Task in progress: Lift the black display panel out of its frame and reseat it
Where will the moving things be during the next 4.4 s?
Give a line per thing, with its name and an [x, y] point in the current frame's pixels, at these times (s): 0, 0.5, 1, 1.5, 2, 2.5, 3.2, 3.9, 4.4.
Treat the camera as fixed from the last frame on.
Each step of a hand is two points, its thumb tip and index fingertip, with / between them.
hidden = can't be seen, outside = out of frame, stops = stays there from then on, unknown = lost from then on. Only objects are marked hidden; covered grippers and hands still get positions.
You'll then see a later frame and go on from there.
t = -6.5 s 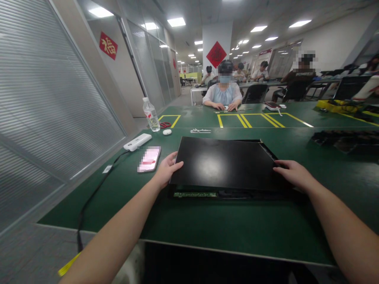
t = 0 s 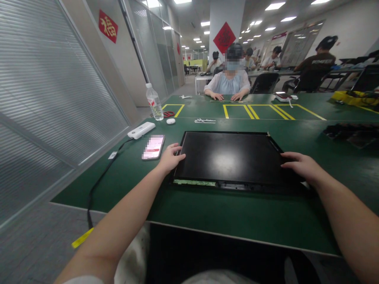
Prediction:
left hand: [185, 156]/[185, 150] [184, 157]/[185, 151] [184, 156]/[184, 150] [192, 176]/[197, 158] [188, 178]/[197, 163] [187, 178]/[198, 163] [187, 178]/[198, 163] [183, 157]/[180, 150] [177, 155]/[183, 153]

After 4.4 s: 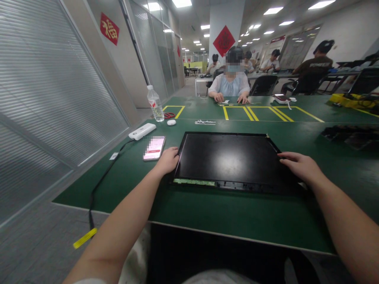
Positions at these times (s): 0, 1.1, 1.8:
left hand: [178, 156]/[183, 154] [184, 150]/[178, 142] [188, 153]/[186, 148]

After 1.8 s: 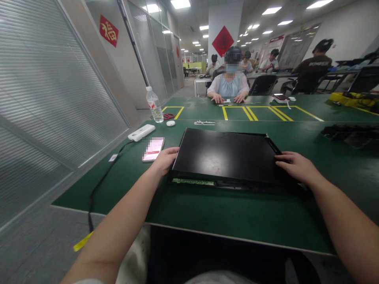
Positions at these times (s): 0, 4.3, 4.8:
black display panel: [229, 154] hidden [318, 145]
left hand: [186, 154]/[185, 149] [177, 159]/[182, 151] [177, 160]/[183, 152]

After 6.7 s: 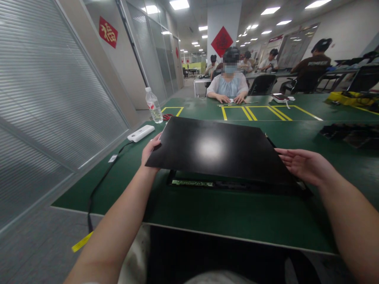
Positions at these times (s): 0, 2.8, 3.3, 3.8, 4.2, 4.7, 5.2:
black display panel: [218, 147] [228, 155] stops
left hand: [161, 141]/[165, 129] [183, 154]/[182, 146] stops
right hand: [285, 152]/[274, 149] [281, 153]/[280, 155] [279, 157]/[279, 158] [278, 159]/[277, 159] [280, 158]/[280, 157] [277, 163]/[278, 157] [275, 164]/[277, 158]

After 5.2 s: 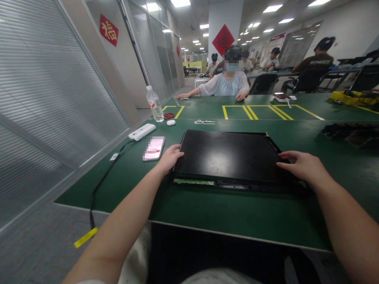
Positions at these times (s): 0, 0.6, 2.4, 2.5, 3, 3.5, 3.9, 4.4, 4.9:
left hand: [184, 154]/[185, 146] [187, 153]/[186, 145] [184, 159]/[185, 150] [185, 159]/[185, 150] [194, 177]/[196, 170] [194, 178]/[198, 167] [185, 179]/[194, 165] stops
right hand: [276, 163]/[278, 157] [275, 163]/[278, 159] [281, 157]/[281, 157] [281, 157]/[280, 157] [281, 158]/[279, 158] [272, 158]/[268, 153] [272, 160]/[268, 156] [272, 161]/[267, 159] [272, 161]/[267, 160]

